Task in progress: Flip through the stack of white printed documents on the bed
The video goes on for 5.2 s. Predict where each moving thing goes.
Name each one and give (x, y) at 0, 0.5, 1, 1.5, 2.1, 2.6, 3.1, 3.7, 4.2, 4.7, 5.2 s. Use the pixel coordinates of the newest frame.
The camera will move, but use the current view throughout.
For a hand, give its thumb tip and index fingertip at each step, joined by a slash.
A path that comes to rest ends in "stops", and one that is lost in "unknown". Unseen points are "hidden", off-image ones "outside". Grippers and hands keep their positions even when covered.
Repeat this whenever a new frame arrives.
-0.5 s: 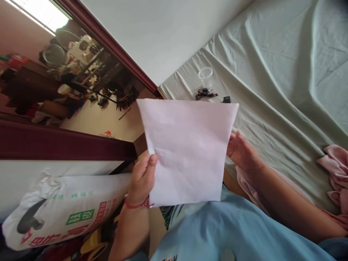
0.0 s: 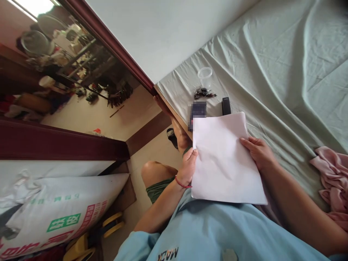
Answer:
stack of white printed documents: (224, 158) (243, 156) (254, 155) (255, 155) (260, 153) (263, 151) (263, 151) (251, 146) (247, 146) (239, 145) (238, 144)
left hand: (200, 148)/(202, 152) (208, 133)/(205, 141) (215, 129)/(214, 132) unknown
right hand: (237, 140)/(236, 140) (253, 139)/(251, 138) (263, 134)/(261, 135) (268, 134)/(266, 137) (272, 133)/(271, 135) (276, 133)/(273, 135) (277, 133)/(272, 135) (270, 129)/(266, 133) (269, 129)/(263, 133) (261, 132)/(262, 133) (258, 133)/(260, 135)

